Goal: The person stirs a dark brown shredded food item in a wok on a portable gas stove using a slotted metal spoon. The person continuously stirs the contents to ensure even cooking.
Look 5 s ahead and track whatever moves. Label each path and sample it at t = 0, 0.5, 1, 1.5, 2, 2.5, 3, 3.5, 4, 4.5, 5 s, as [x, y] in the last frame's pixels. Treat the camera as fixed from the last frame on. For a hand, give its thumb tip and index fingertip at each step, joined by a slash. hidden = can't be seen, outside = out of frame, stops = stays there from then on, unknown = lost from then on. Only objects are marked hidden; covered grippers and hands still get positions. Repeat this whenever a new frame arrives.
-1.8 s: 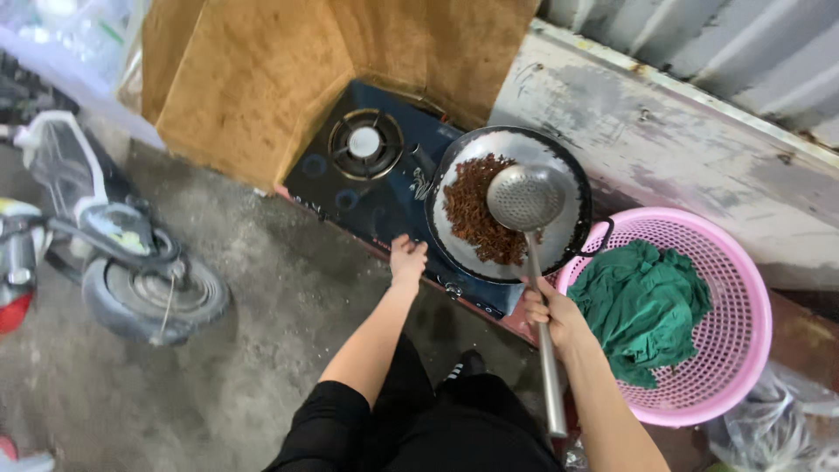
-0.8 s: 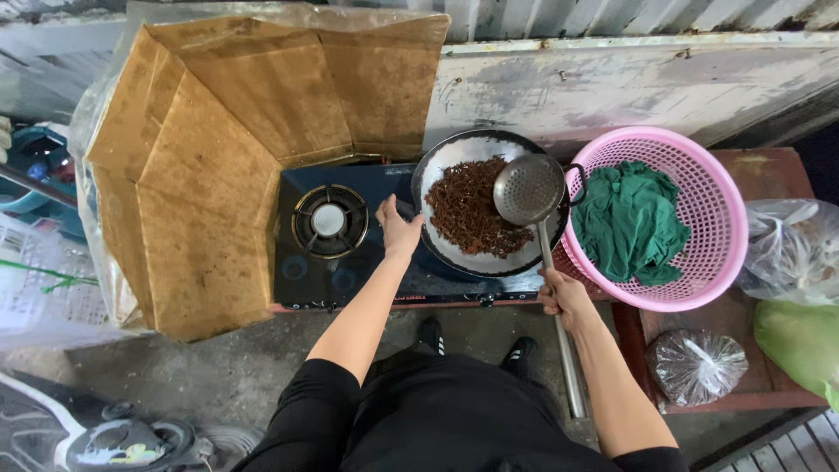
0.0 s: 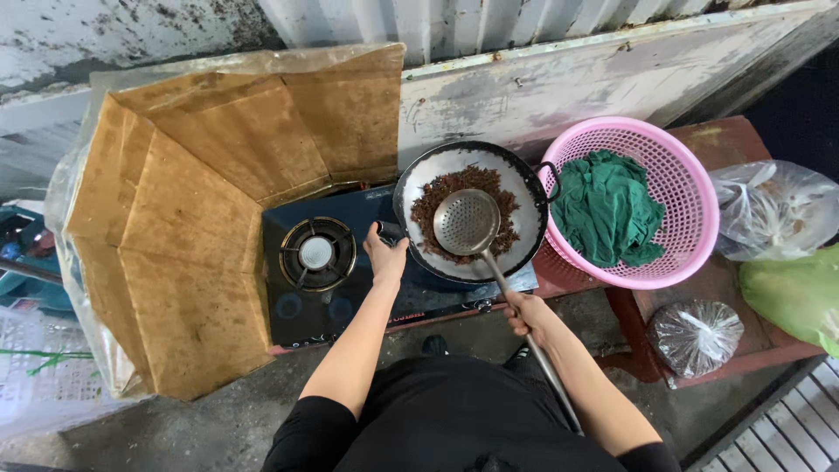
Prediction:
long-handled slotted metal spoon: [490, 261] [527, 241] [610, 208] [590, 220] [588, 204] [547, 215] [516, 208] [515, 224] [494, 202] [483, 263] [537, 210]
pile of dark brown food pieces: [464, 210] [457, 218] [498, 212] [492, 221] [488, 215] [471, 215] [461, 215] [455, 214] [451, 217] [449, 214] [459, 198]
left hand: [405, 240]/[376, 225] [413, 245]/[382, 231] [474, 257]/[443, 245] [482, 283]/[451, 275] [461, 271]/[436, 259] [397, 242]/[371, 236] [382, 220]/[369, 217] [385, 219]/[374, 221] stops
right hand: [506, 291]/[504, 300] [535, 266]/[533, 274] [622, 269]/[621, 251] [627, 301]/[625, 279] [602, 276]/[610, 266] [549, 253]/[554, 245] [528, 249]/[529, 246] [522, 258]/[521, 256] [507, 239]/[509, 232] [525, 317]/[526, 308] [535, 254]/[540, 246]

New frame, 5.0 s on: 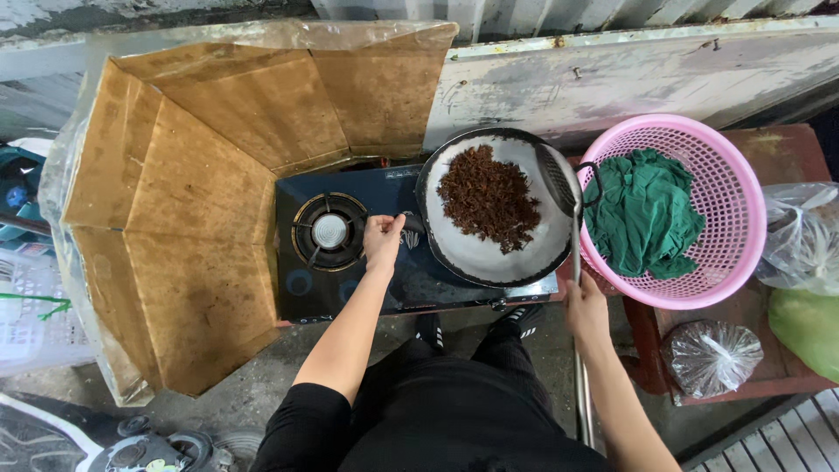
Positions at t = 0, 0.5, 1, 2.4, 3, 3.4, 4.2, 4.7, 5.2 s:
long-handled slotted metal spoon: [575, 233] [564, 210] [531, 233] [546, 254] [531, 225] [512, 243] [539, 220] [525, 242] [552, 224]
pile of dark brown food pieces: [486, 198] [474, 200] [473, 213] [469, 208] [474, 209] [476, 210] [486, 207] [490, 207] [480, 215]
right hand: [566, 282]/[571, 271] [555, 257]/[564, 246] [574, 287]/[568, 264] [548, 292]/[544, 286] [535, 276]/[540, 266] [528, 298]/[532, 287] [546, 272]/[553, 262] [535, 295]/[538, 287] [567, 271]/[564, 268]

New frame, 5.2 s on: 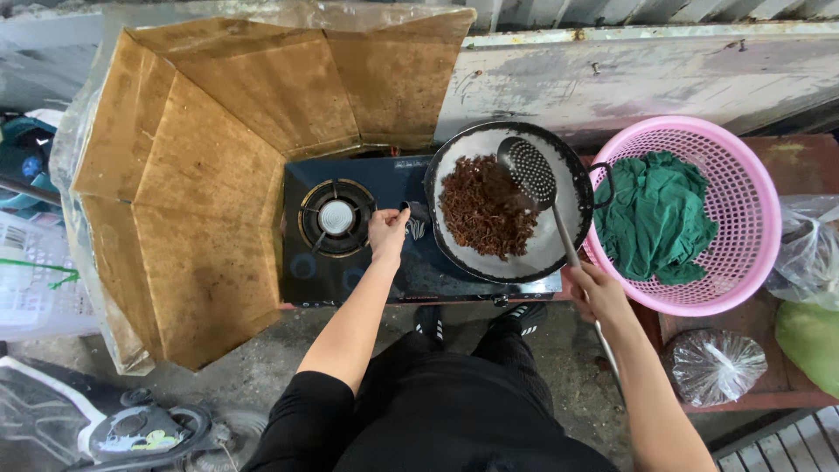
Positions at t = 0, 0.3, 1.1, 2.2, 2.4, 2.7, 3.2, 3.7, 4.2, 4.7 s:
long-handled slotted metal spoon: [558, 220] [576, 235] [546, 215] [554, 219] [594, 248] [561, 272] [573, 226] [558, 235] [525, 233] [526, 241]
pile of dark brown food pieces: [486, 207] [486, 207] [493, 201] [505, 224] [503, 212] [510, 208] [502, 196] [489, 202] stops
right hand: [571, 268]/[567, 265] [573, 280]/[575, 277] [553, 273]/[559, 261] [610, 273]/[592, 247] [644, 305]/[647, 278] [607, 320]/[609, 300] [573, 265]/[569, 261] [566, 277]/[565, 271] [540, 291]/[542, 283] [542, 295]/[542, 287]

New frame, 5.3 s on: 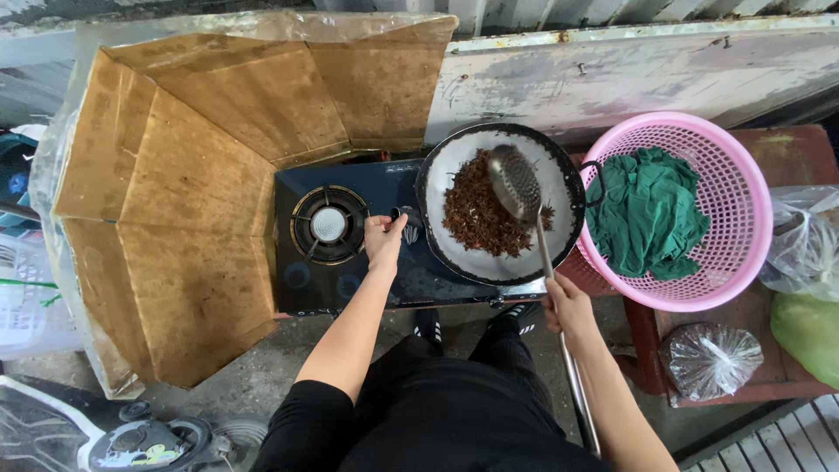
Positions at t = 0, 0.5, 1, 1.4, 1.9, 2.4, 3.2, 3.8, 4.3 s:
long-handled slotted metal spoon: [540, 231] [521, 228] [533, 247] [558, 222] [554, 196] [564, 222] [535, 275] [564, 241] [537, 256]
pile of dark brown food pieces: [488, 206] [487, 213] [487, 209] [493, 209] [490, 209] [489, 229] [489, 213] [490, 200] [471, 203]
right hand: [548, 279]/[548, 273] [533, 271]/[535, 265] [544, 296]/[541, 292] [560, 277]/[564, 264] [563, 242]/[570, 230] [593, 270]/[593, 256] [571, 322]/[574, 311] [556, 292]/[562, 278] [531, 296]/[535, 288]

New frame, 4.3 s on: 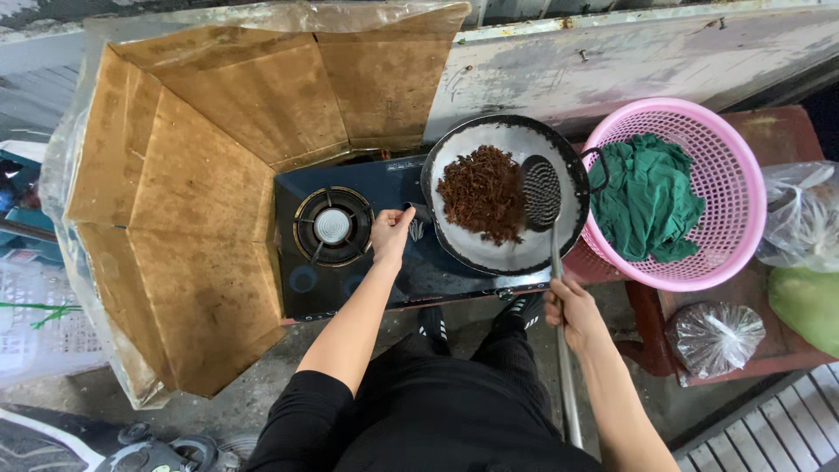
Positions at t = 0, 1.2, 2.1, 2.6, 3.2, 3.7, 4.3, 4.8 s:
long-handled slotted metal spoon: [553, 243] [563, 200] [582, 247] [580, 189] [545, 198] [561, 248] [542, 233] [533, 226]
pile of dark brown food pieces: [484, 194] [505, 210] [504, 201] [498, 202] [499, 216] [504, 207] [499, 202] [497, 203]
left hand: [414, 210]/[404, 216] [415, 216]/[406, 218] [508, 296]/[502, 301] [506, 304]/[518, 295] [436, 225]/[420, 230] [428, 213]/[401, 222] [417, 214]/[401, 217] [418, 215]/[405, 221]
right hand: [551, 282]/[553, 275] [624, 227]/[612, 211] [648, 277]/[637, 262] [611, 230]/[604, 219] [590, 228]/[584, 220] [603, 292]/[598, 278] [565, 276]/[566, 266] [558, 276]/[557, 270]

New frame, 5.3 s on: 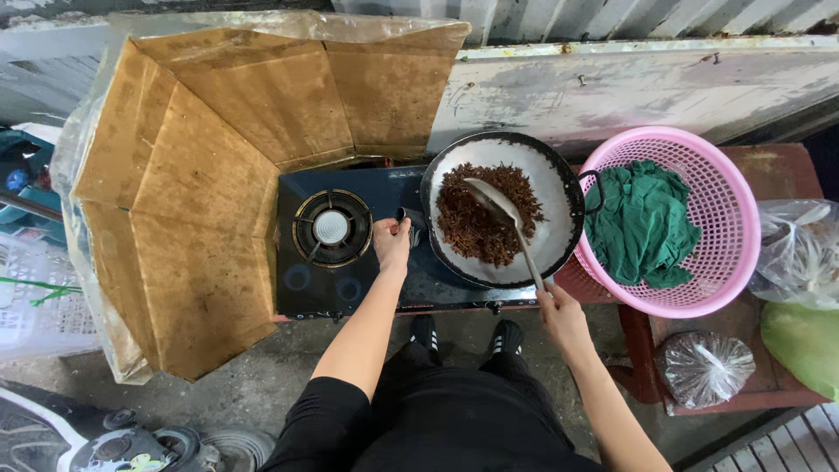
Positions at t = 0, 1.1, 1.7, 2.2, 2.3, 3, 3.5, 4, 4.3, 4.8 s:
long-handled slotted metal spoon: [523, 241] [580, 219] [561, 216] [527, 215] [540, 225] [567, 261] [548, 219] [541, 240] [534, 253] [511, 253]
pile of dark brown food pieces: [486, 212] [498, 213] [498, 224] [504, 241] [513, 250] [500, 209] [490, 221] [481, 222] [469, 220] [483, 210]
left hand: [409, 220]/[397, 224] [412, 225]/[402, 225] [425, 232]/[408, 225] [424, 229]/[406, 223] [422, 230]/[405, 224] [412, 226]/[398, 219] [411, 228]/[398, 223] [406, 224]/[399, 218] stops
right hand: [542, 291]/[542, 286] [587, 263]/[589, 257] [595, 252]/[592, 248] [566, 249]/[562, 237] [588, 257]/[584, 246] [613, 307]/[609, 293] [584, 268]/[585, 261] [554, 279]/[548, 277] [560, 314]/[556, 301] [534, 307]/[532, 297]

